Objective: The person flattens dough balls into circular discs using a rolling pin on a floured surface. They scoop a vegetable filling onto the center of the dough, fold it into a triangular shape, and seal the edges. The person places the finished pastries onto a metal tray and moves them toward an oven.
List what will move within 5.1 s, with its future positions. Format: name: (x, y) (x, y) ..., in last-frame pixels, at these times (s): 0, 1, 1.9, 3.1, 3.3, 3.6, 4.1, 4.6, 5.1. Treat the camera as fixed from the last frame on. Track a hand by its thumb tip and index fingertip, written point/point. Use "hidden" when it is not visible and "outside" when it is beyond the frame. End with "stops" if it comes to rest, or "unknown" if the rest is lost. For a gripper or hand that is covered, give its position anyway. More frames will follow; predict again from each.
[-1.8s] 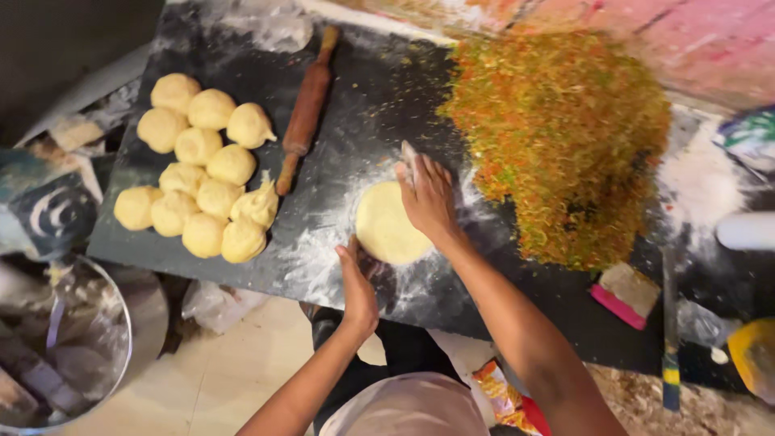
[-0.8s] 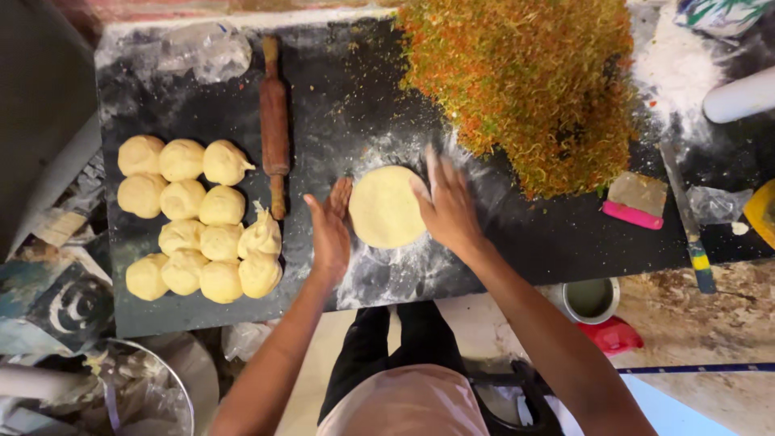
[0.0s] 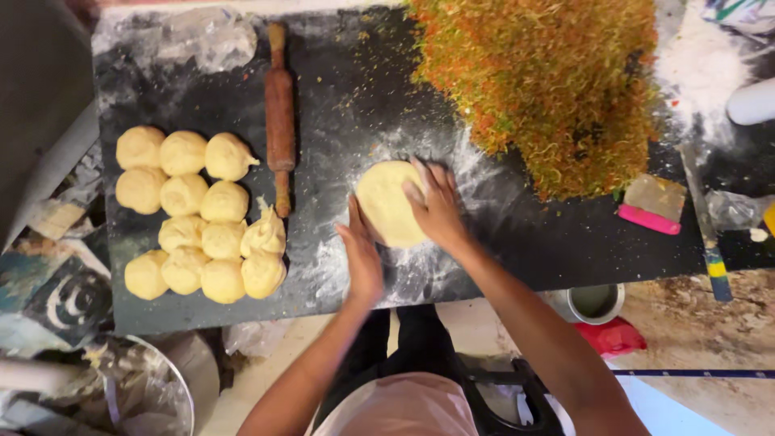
flat dough disc: (394, 203) (400, 203) (396, 211) (404, 197) (407, 194) (408, 207) (430, 233) (431, 240) (426, 236)
left hand: (340, 227)/(359, 197) (339, 223)/(374, 207) (315, 193)/(346, 175) (408, 264)/(386, 217) (407, 266)/(387, 220) (379, 248)/(357, 225) (353, 230)/(375, 207) (443, 295)/(427, 261) (439, 295)/(423, 264)
right hand: (409, 184)/(419, 155) (395, 168)/(396, 151) (425, 188)/(436, 148) (376, 159)/(390, 112) (373, 182)/(378, 145) (427, 169)/(434, 149) (401, 186)/(420, 134) (386, 199)/(387, 151) (403, 216)/(402, 171)

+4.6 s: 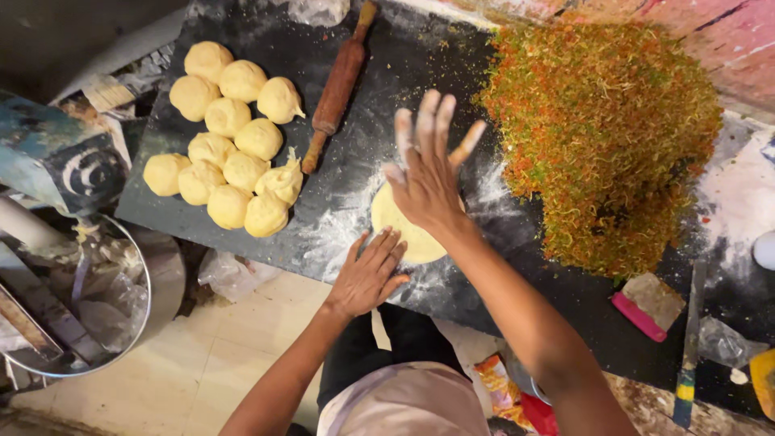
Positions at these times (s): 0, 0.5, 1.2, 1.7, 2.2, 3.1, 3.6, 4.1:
flat dough disc: (414, 220) (411, 219) (413, 212) (413, 200) (428, 208) (436, 200) (427, 205) (409, 204)
left hand: (406, 279)/(403, 242) (401, 279)/(397, 245) (381, 237)/(382, 215) (344, 212)/(357, 190) (359, 177)/(380, 162) (401, 257)/(411, 215) (390, 260)/(397, 222) (392, 275)/(396, 239)
right hand: (389, 164)/(408, 117) (397, 192)/(413, 149) (426, 162)/(446, 134) (460, 179)/(497, 150) (392, 187)/(425, 157) (431, 171)/(464, 142) (383, 141)/(407, 107) (415, 164)/(446, 129)

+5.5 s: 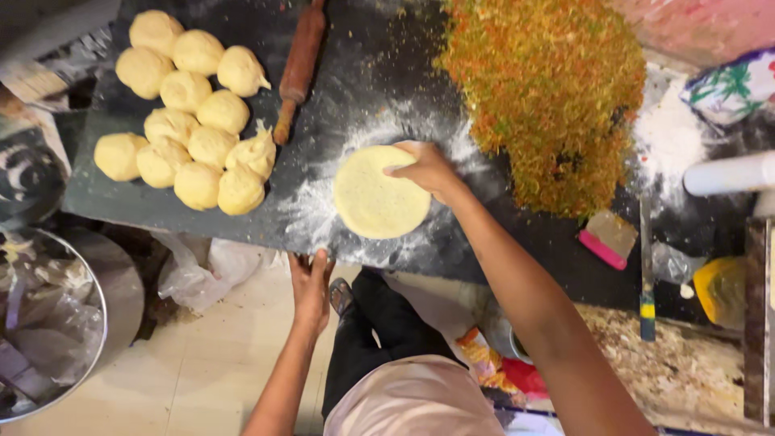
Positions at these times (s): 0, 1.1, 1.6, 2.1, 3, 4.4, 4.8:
flat dough disc: (381, 191) outside outside outside outside outside outside
metal baking tray: (762, 309) (762, 309) (762, 309) (762, 309) outside outside outside
left hand: (322, 253)/(297, 236) outside/(772, 252) outside (750, 378)/outside (731, 286)/(685, 253) outside outside
right hand: (385, 173)/(387, 153) outside outside outside outside (206, 390)/(234, 366) outside

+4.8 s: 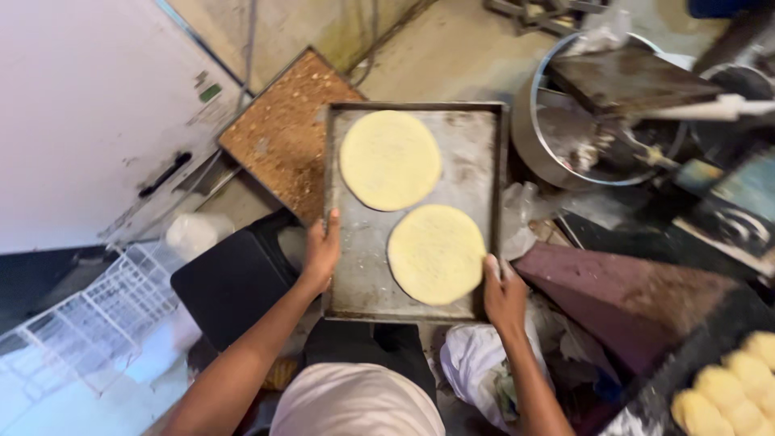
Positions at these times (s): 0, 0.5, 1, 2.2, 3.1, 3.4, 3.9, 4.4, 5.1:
flat dough disc: (437, 253) (322, 136) (331, 116) hidden hidden hidden hidden hidden hidden
flat dough disc: (390, 160) (253, 107) (273, 105) hidden hidden hidden hidden hidden hidden
metal baking tray: (415, 212) (282, 125) (303, 119) hidden hidden hidden hidden hidden hidden
stained metal baking tray: (630, 81) (630, 81) (630, 81) (588, 96) (688, 338) outside outside outside hidden
left hand: (336, 212)/(338, 223) (267, 152)/(254, 158) (284, 147)/(266, 143) (488, 86)/(481, 76) (667, 342)/(703, 330) outside outside outside outside
right hand: (489, 256)/(491, 253) (364, 132)/(362, 123) (372, 120)/(377, 109) (628, 79)/(639, 79) outside outside outside outside (567, 405)/outside

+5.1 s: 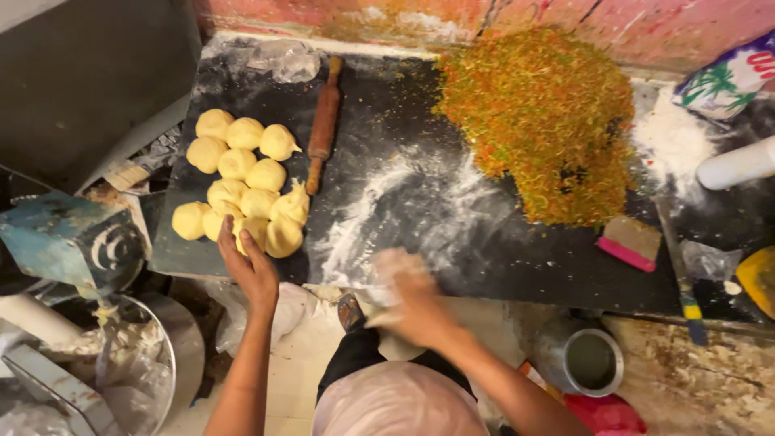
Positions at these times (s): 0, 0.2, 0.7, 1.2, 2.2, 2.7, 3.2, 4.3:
wooden rolling pin: (325, 122) (325, 122) (325, 122) (325, 122) (325, 122) (326, 134) (345, 162) (352, 177)
round dough ball: (282, 237) (282, 237) (285, 234) (274, 246) (293, 209) (443, 235) (469, 212) (406, 200)
ragged dough lump: (291, 206) (291, 206) (287, 206) (288, 223) (289, 138) stops
left hand: (246, 233)/(228, 217) (231, 233)/(212, 215) (309, 259)/(292, 232) (295, 271)/(274, 249) (274, 255)/(292, 225) (335, 201)/(303, 177) (329, 215)/(323, 203) (345, 206)/(330, 181)
right hand: (377, 325)/(389, 265) (324, 297)/(315, 248) (302, 223)/(303, 202) (287, 227)/(303, 213) (295, 216)/(308, 201) (448, 258)/(443, 235) (452, 226)/(474, 201) (400, 218)/(397, 204)

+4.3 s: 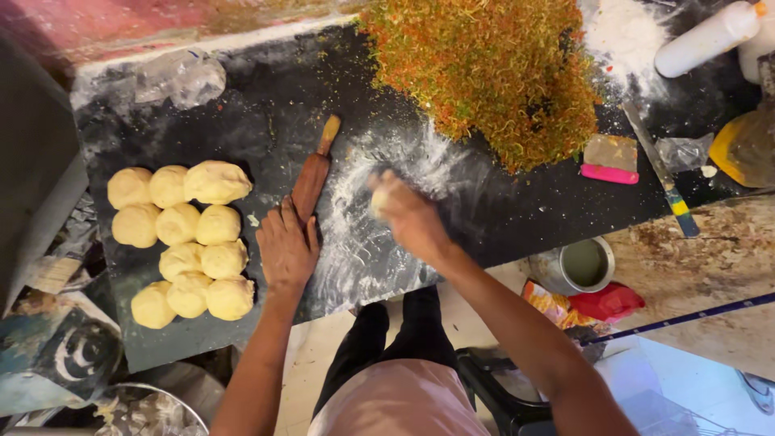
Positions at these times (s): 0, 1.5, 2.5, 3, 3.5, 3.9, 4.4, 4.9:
wooden rolling pin: (309, 188) (353, 204) (296, 209) (295, 207) (290, 201) (353, 224) (351, 230) (378, 263)
round dough ball: (384, 200) (369, 211) (382, 213) (362, 178) (375, 211) (368, 219) (365, 234) (382, 256)
left hand: (312, 219)/(283, 196) (349, 198)/(333, 176) (302, 231)/(272, 226) (302, 228)/(269, 222) (302, 226)/(269, 222) (353, 235)/(327, 213) (350, 243)/(317, 222) (372, 272)/(349, 248)
right hand: (379, 212)/(371, 200) (401, 169)/(396, 158) (369, 197)/(373, 183) (370, 197)/(365, 187) (361, 259)/(358, 217) (402, 193)/(396, 184) (404, 205)/(403, 197) (401, 264)/(388, 247)

